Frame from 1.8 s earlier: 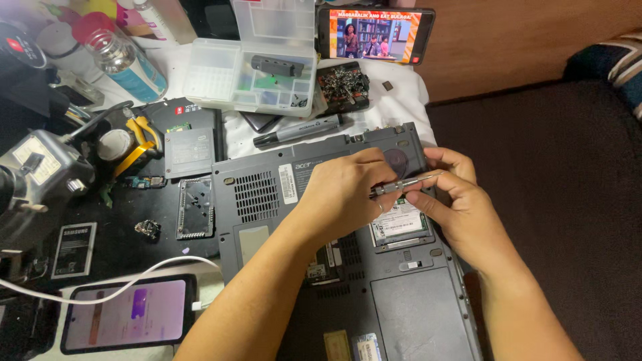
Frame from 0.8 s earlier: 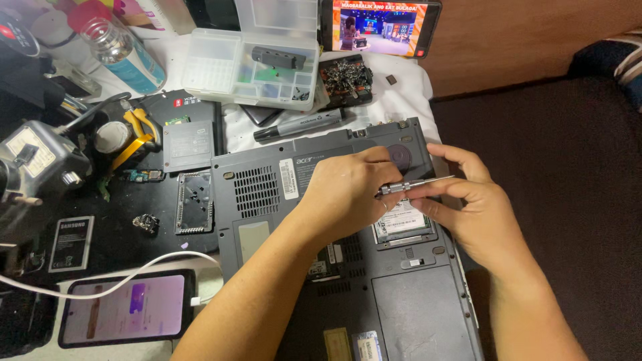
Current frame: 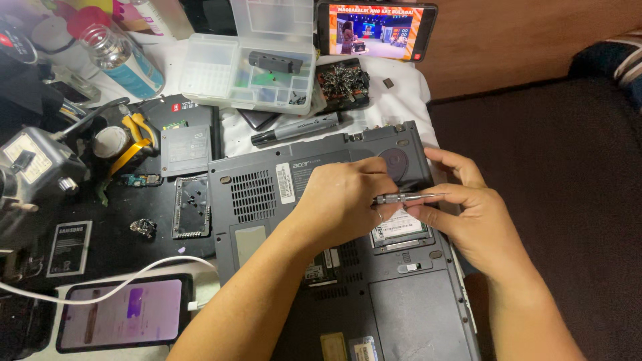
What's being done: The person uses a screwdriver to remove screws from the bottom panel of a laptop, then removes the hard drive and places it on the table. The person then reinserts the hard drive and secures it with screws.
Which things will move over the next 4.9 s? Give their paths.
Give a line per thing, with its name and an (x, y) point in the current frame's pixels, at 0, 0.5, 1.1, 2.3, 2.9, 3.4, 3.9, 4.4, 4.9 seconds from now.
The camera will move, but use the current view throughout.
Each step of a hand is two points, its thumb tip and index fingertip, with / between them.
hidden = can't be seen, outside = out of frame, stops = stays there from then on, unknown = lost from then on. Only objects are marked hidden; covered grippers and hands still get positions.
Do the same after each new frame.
silver precision screwdriver: (403, 198) (403, 197) (401, 191) (397, 191) (403, 180) (411, 182) stops
thin white antenna wire: (379, 212) (376, 214) (377, 210) (375, 207) (376, 203) (381, 203) (385, 205) (380, 199) (392, 203)
left hand: (398, 210)/(390, 198) (397, 211)/(391, 198) (394, 206)/(387, 196) (390, 201)/(389, 189) (397, 197)/(388, 184) (402, 197)/(388, 189) (398, 199)/(389, 188) stops
right hand: (411, 213)/(409, 202) (409, 213)/(409, 200) (403, 208)/(408, 196) (409, 210)/(411, 199) (404, 207)/(408, 197) (412, 197)/(423, 161) (402, 204)/(422, 153) stops

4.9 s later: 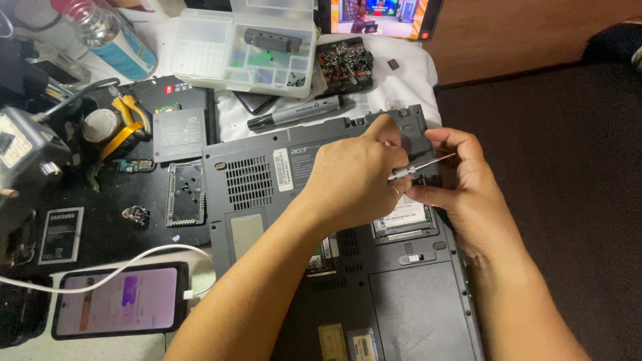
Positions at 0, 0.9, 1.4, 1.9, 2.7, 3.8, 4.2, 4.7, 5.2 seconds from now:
silver precision screwdriver: (414, 168) (406, 175) (411, 170) (369, 176) (347, 162) stops
thin white antenna wire: (395, 192) (385, 198) (367, 193) (350, 188) (323, 185) (322, 185) (324, 185) (323, 183) (334, 185)
left hand: (405, 185)/(397, 177) (394, 194)/(392, 177) (394, 183)/(391, 175) (365, 194)/(365, 176) (333, 198)/(338, 186) stops
right hand: (407, 191)/(427, 135) (401, 198)/(422, 143) (400, 196)/(418, 140) (373, 201)/(390, 142) (356, 204)/(374, 136) (352, 205)/(371, 139) stops

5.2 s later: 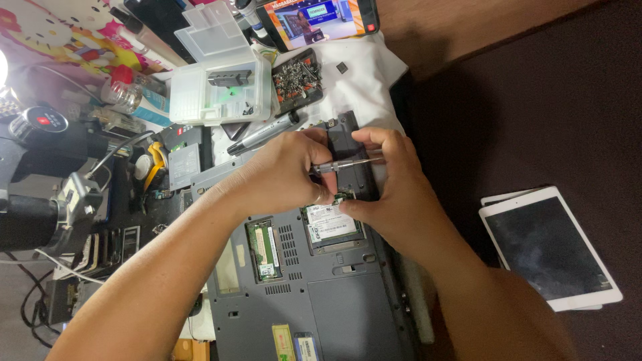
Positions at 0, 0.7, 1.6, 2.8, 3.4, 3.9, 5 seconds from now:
silver precision screwdriver: (340, 164) (332, 172) (330, 215) (332, 233) (339, 232) (340, 227) (339, 222)
thin white antenna wire: (326, 191) (310, 195) hidden hidden hidden hidden (341, 197)
left hand: (326, 204)/(329, 193) (326, 205)/(329, 188) (308, 208)/(326, 198) (316, 221)/(335, 192) (321, 213)/(338, 185) (327, 216)/(338, 196) (316, 215)/(337, 184)
right hand: (344, 208)/(357, 139) (342, 200)/(361, 132) (342, 208)/(361, 136) (343, 204)/(363, 135) (345, 204)/(365, 134) (342, 203)/(370, 136) (354, 204)/(372, 134)

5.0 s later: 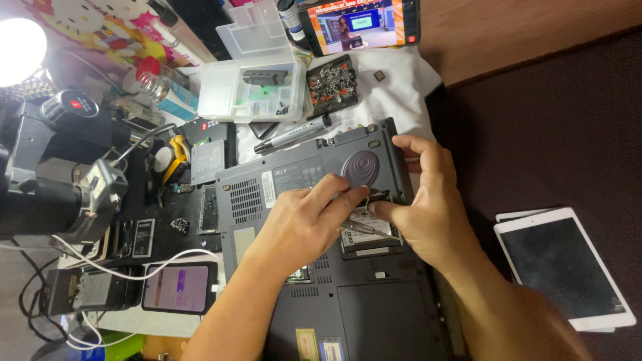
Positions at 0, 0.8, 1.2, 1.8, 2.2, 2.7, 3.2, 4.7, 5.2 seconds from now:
silver precision screwdriver: (361, 228) (348, 225) (351, 215) (343, 222) (343, 225) (339, 223) (340, 225) (337, 242) (332, 242)
left hand: (337, 219)/(363, 190) (332, 219)/(356, 199) (336, 215)/(354, 200) (323, 217)/(352, 200) (325, 216)/(353, 201) (322, 216)/(351, 201) (324, 213)/(353, 201) (330, 213)/(352, 205) (322, 219)/(347, 203)
right hand: (374, 210)/(399, 143) (367, 207)/(390, 140) (365, 208)/(391, 142) (364, 206)/(386, 142) (363, 205)/(386, 143) (364, 206)/(386, 143) (364, 206)/(386, 143) (363, 206)/(383, 142) (360, 206)/(381, 141)

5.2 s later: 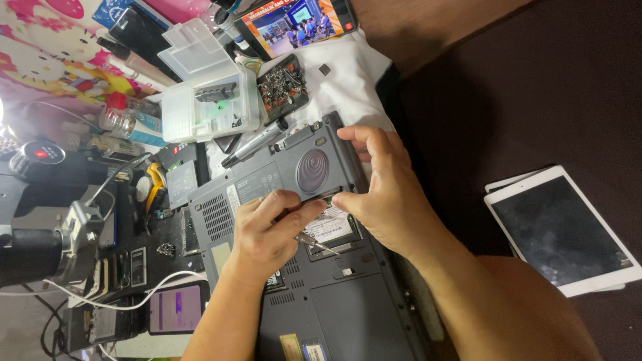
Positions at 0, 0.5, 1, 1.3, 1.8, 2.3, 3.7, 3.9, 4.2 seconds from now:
silver precision screwdriver: (313, 243) (314, 243) (322, 252) (294, 222) (289, 224) (293, 237) (312, 252) (314, 255) (323, 261)
left hand: (301, 222)/(320, 202) (301, 220)/(323, 203) (309, 226)/(324, 202) (313, 205)/(314, 197) (311, 206)/(312, 197) (315, 211)/(316, 199) (304, 230)/(321, 202) (304, 230)/(322, 202) (312, 225)/(323, 200)

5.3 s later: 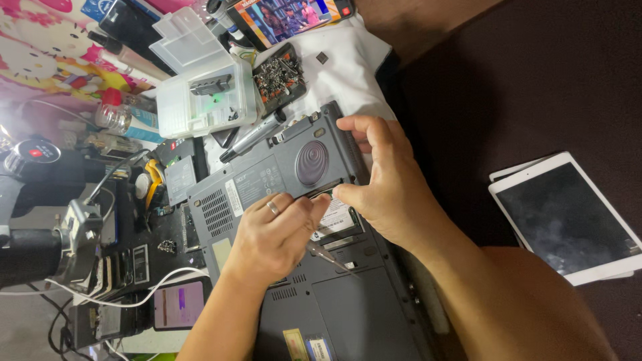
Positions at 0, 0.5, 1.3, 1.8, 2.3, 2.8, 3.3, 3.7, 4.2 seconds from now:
silver precision screwdriver: (324, 255) (327, 238) (317, 208) (352, 224) (244, 256) (301, 321) (326, 342) (338, 338) (271, 307)
left hand: (316, 219)/(324, 192) (321, 211)/(333, 188) (333, 183)/(319, 179) (325, 220)/(347, 187) (268, 244)/(276, 236) (320, 297)/(303, 303) (326, 304)/(312, 313) (329, 303)/(317, 311) (291, 281)/(280, 288)
right hand: (340, 191)/(344, 123) (351, 186)/(357, 122) (352, 191)/(357, 121) (358, 176)/(359, 119) (371, 161)/(370, 116) (444, 102)/(449, 128) (389, 186)/(392, 132) (409, 158)/(412, 115) (466, 93)/(469, 110)

